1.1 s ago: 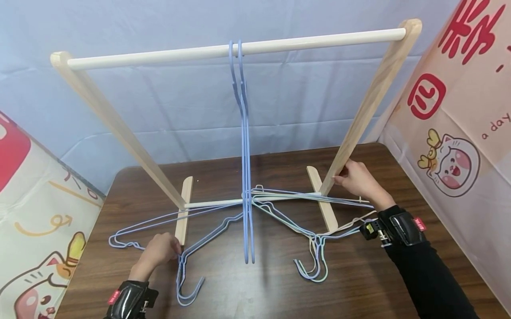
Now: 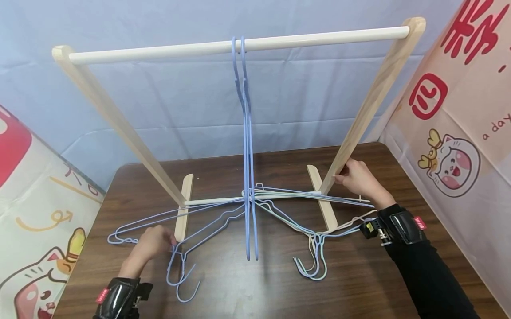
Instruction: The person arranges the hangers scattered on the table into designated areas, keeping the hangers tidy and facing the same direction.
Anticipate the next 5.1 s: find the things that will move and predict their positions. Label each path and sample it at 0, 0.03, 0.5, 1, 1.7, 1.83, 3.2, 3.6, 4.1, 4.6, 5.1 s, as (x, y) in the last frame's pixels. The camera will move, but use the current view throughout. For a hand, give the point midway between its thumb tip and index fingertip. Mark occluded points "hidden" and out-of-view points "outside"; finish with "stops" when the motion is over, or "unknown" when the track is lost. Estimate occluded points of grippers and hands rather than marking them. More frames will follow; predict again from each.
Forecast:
blue wire hanger: (177, 227) (177, 227) (175, 226) (173, 225) (171, 224) (171, 224) (173, 226) (175, 226) (181, 223) (184, 219) (179, 210)
left hand: (178, 247) (177, 247) (172, 243) (168, 237) (167, 234) (167, 234) (176, 224) (177, 222) (183, 217) (186, 212) (183, 203)

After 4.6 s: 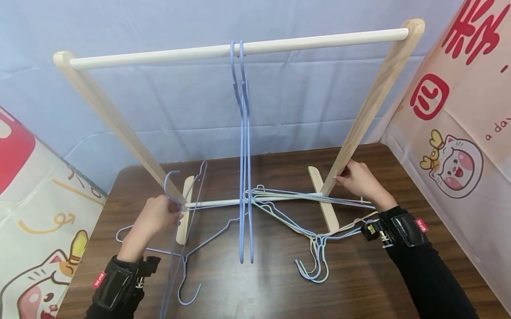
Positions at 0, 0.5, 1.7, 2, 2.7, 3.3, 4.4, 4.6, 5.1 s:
blue wire hanger: (184, 221) (180, 212) (184, 182) (188, 175) (197, 162) (206, 155) (226, 150) (231, 150) (234, 152)
left hand: (187, 214) (184, 205) (187, 172) (191, 163) (204, 146) (212, 133) (232, 126) (235, 126) (240, 125)

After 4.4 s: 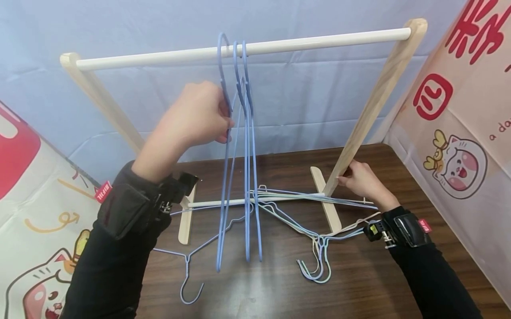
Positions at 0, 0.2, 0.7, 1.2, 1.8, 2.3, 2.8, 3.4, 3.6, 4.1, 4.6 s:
blue wire hanger: (228, 150) (233, 150) (237, 152) stops
left hand: (235, 126) (238, 126) (243, 125) (239, 127) (229, 136) (220, 155) (213, 175) (208, 201) (207, 211) (198, 229) (191, 241)

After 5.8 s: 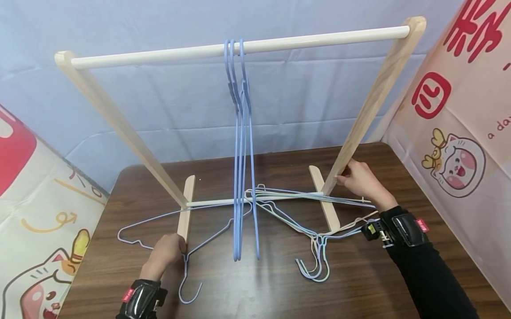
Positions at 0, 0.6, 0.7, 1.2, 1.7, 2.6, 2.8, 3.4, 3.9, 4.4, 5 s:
blue wire hanger: (184, 230) (184, 231) (184, 231) (183, 231) (182, 230) (177, 227) (175, 226) (174, 222) (176, 219) (173, 222) (176, 225)
left hand: (188, 252) (189, 250) (189, 250) (186, 253) (184, 250) (175, 244) (173, 241) (171, 235) (172, 226) (173, 223) (174, 220)

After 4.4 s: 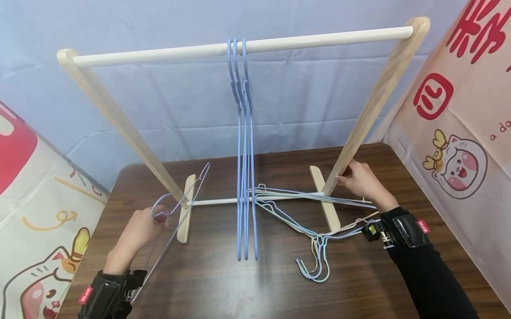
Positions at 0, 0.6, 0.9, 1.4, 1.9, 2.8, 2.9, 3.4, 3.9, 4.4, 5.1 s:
blue wire hanger: (173, 222) (176, 224) (175, 224) (176, 224) (177, 218) (184, 197) (185, 194) (190, 183) (195, 173) (203, 164) (214, 155)
left hand: (173, 222) (175, 219) (175, 218) (178, 217) (179, 213) (185, 185) (186, 183) (191, 173) (195, 160) (205, 147) (219, 137)

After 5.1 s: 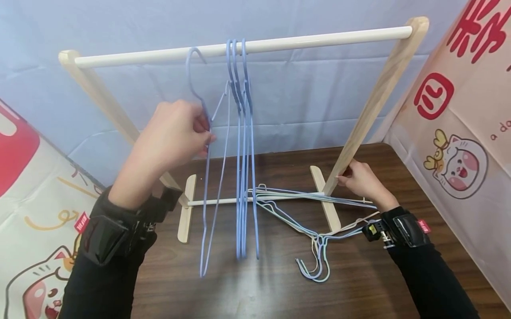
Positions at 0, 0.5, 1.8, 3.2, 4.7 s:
blue wire hanger: (214, 155) (222, 150) (232, 151) stops
left hand: (218, 137) (226, 128) (238, 128) (217, 150) (183, 203)

